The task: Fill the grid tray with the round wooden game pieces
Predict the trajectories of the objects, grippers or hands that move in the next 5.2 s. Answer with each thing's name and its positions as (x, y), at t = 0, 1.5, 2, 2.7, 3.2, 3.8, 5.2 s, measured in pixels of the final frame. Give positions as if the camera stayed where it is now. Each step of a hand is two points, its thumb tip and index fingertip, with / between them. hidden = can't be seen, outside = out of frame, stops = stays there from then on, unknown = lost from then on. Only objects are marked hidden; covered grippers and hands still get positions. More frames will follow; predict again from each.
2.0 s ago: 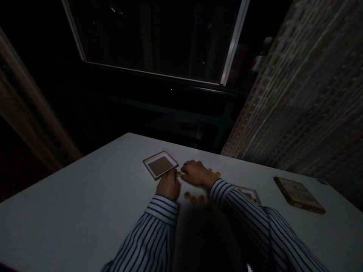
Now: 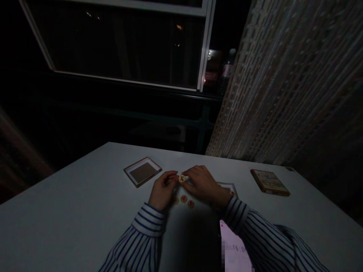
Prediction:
round wooden piece with black character: (182, 178) (217, 178) (222, 178) (229, 181) (228, 184) (227, 186) hidden
left hand: (179, 178)/(177, 174) (215, 177)/(214, 175) (214, 181)/(214, 179) (212, 189)/(214, 187) (212, 192)/(215, 191) stops
right hand: (183, 184)/(182, 177) (217, 183)/(215, 174) (221, 183)/(219, 176) (229, 182)/(227, 179) (228, 187)/(228, 185) (227, 186)/(228, 186) (228, 186)/(228, 189)

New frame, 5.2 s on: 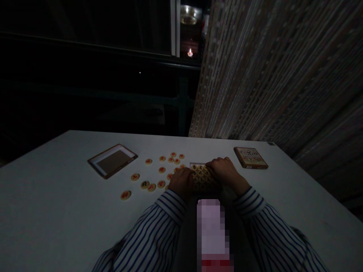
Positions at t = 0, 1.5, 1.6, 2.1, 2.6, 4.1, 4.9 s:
left hand: (190, 175)/(194, 173) (191, 175)/(193, 173) (191, 176)/(193, 173) (191, 176)/(194, 174) (188, 171)/(190, 168) (129, 185)/(135, 180) (131, 185)/(137, 179)
right hand: (208, 167)/(209, 169) (209, 169)/(208, 169) (208, 168)/(208, 169) (209, 164)/(209, 164) (211, 158)/(208, 155) (146, 189)/(153, 184) (144, 190)/(147, 186)

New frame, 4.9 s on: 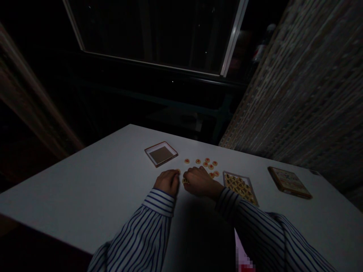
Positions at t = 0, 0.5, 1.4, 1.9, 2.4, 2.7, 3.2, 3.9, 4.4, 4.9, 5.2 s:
round wooden piece with black character: (184, 181) (189, 175) (214, 182) (228, 183) (239, 180) (239, 180) (246, 178) (250, 178) (254, 181) stops
left hand: (177, 176)/(180, 172) (180, 174)/(181, 171) (215, 182)/(213, 180) (232, 183)/(228, 182) (241, 179)/(239, 179) (239, 179)/(239, 179) (232, 180)/(231, 179) (231, 182)/(229, 179) (229, 183)/(229, 180) stops
right hand: (187, 183)/(187, 180) (190, 179)/(190, 174) (215, 188)/(213, 178) (228, 188)/(226, 179) (240, 185)/(237, 177) (241, 185)/(239, 178) (249, 182)/(247, 175) (252, 178)/(251, 173) (252, 182)/(250, 176) (251, 181)/(249, 175) (250, 182)/(247, 177)

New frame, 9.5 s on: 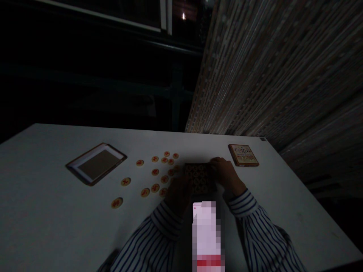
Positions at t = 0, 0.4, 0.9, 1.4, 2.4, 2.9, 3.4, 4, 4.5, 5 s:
left hand: (189, 184)/(191, 179) (189, 183)/(191, 179) (189, 185)/(192, 180) (189, 184)/(192, 179) (189, 208)/(190, 194) (191, 208)/(193, 192) (191, 208)/(194, 192) (165, 205)/(165, 194) (160, 205)/(159, 194) (158, 207)/(161, 194)
right hand: (211, 167)/(208, 166) (211, 168)/(208, 166) (212, 168)/(208, 166) (215, 171)/(212, 166) (218, 191)/(211, 181) (218, 191)/(212, 182) (217, 191)/(212, 182) (215, 191)/(212, 186) (181, 197)/(178, 192) (167, 196)/(169, 194)

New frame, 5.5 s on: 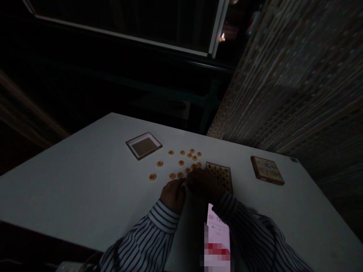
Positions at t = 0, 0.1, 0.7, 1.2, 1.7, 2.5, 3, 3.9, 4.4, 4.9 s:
round wooden piece with red character: (188, 181) (188, 180) (193, 182) (205, 180) hidden hidden hidden hidden hidden hidden
left hand: (182, 189)/(185, 180) (183, 188)/(184, 179) (191, 183)/(192, 179) (203, 177)/(201, 172) (217, 169)/(213, 165) (221, 178)/(223, 176) (220, 179)/(222, 176) (208, 175)/(207, 173) stops
right hand: (190, 182)/(190, 182) (190, 183)/(190, 181) (196, 188)/(194, 181) (211, 185)/(207, 178) (229, 182)/(225, 177) (226, 184)/(223, 176) (226, 186)/(224, 179) (230, 190)/(230, 182) stops

